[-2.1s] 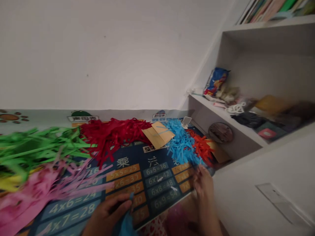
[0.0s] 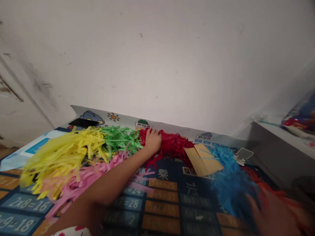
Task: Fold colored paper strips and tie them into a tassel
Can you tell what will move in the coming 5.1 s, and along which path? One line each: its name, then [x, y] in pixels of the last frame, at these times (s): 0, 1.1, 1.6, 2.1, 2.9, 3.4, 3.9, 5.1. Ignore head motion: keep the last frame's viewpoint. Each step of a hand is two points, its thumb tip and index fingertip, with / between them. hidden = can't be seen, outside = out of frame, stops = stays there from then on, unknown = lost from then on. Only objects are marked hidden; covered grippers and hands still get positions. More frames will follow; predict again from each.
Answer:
blue paper tassel: [236, 191] [255, 214] [255, 214] hidden hidden hidden hidden hidden
red fringed paper piece: hidden [169, 193] [167, 194] [165, 187] [164, 187] [167, 192] [166, 184] [165, 180]
right hand: [243, 195]/[248, 192] [234, 187]/[226, 182] [175, 200]/[167, 197] [171, 184]/[171, 186] [171, 182]/[172, 184] [174, 195]/[169, 189] [174, 182]/[174, 185] [169, 181]/[169, 180]

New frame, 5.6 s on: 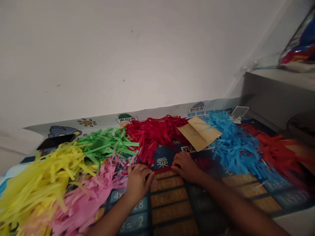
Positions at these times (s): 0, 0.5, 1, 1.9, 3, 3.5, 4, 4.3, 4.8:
red fringed paper piece: [162, 170] [162, 171] [165, 171] [163, 171] [179, 210] [175, 225] [155, 219] [145, 216] outside
thin white string: hidden hidden hidden hidden hidden hidden [208, 150] [199, 165] hidden
left hand: [153, 172]/[153, 175] [154, 173]/[158, 175] [159, 173]/[159, 174] [153, 173]/[154, 174] [163, 200]/[171, 197] [171, 205]/[177, 201] unknown
right hand: [171, 167]/[173, 168] [171, 168]/[170, 169] [170, 169]/[172, 168] [171, 168]/[172, 168] [169, 202]/[171, 202] [169, 203]/[172, 200] [213, 149]/[209, 147] [203, 163]/[201, 163] [173, 198]/[172, 205]

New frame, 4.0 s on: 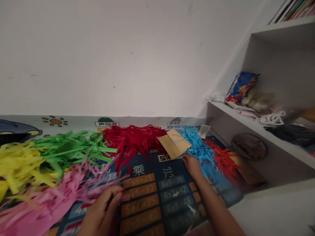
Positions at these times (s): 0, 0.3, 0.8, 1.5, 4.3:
red fringed paper piece: [126, 221] [115, 221] outside outside [136, 228]
thin white string: [180, 158] [172, 170] hidden hidden [199, 209]
right hand: [185, 158]/[181, 156] [175, 168]/[173, 168] [146, 200]/[145, 207] [144, 206]/[142, 205] [214, 174]/[211, 175]

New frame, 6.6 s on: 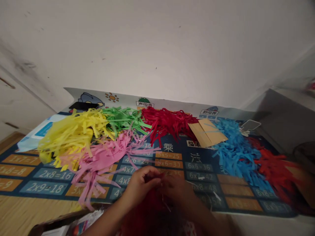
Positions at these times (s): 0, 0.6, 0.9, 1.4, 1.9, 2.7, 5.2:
red fringed paper piece: [150, 205] [140, 199] [135, 193] [126, 189] [145, 191] [147, 193] [141, 195]
thin white string: [164, 199] [164, 183] [159, 184] [157, 175] [161, 165] [159, 163] hidden
left hand: [161, 180]/[160, 176] [143, 169]/[142, 171] [133, 164]/[132, 167] [131, 163]/[131, 161] [152, 165]/[148, 164] [153, 165]/[149, 164] [114, 162]/[113, 162]
right hand: [165, 187]/[159, 188] [172, 176]/[167, 168] [165, 184]/[162, 188] [162, 174]/[164, 181] [165, 165]/[164, 169] [165, 167]/[163, 172] unknown

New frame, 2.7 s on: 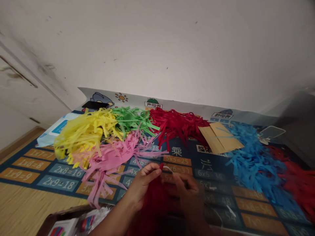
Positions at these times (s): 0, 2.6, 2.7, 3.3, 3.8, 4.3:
pink fringed paper piece: hidden [120, 156] [120, 157] [118, 158] [115, 159] [116, 160]
left hand: [162, 171]/[158, 169] [122, 162]/[121, 162] [123, 163]/[121, 162] [124, 160]/[115, 160] [123, 160]/[119, 158] [119, 154]/[119, 155]

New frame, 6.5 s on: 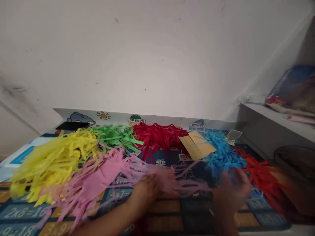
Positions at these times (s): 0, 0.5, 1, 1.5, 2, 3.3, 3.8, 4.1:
pink fringed paper piece: [165, 179] [156, 180] [162, 177] [160, 177] [162, 176] [160, 173] stops
left hand: [156, 188]/[162, 184] [133, 181]/[139, 176] [152, 180]/[152, 184] [150, 172]/[148, 176] [151, 172]/[153, 172] [149, 175]/[153, 174] [150, 167]/[148, 174] [150, 167]/[146, 174]
right hand: [194, 172]/[193, 162] [170, 186]/[164, 185] [171, 179]/[169, 182] [168, 173]/[171, 177] [173, 170]/[173, 170] [170, 176]/[168, 176] [169, 170]/[172, 174] [169, 170]/[172, 174]

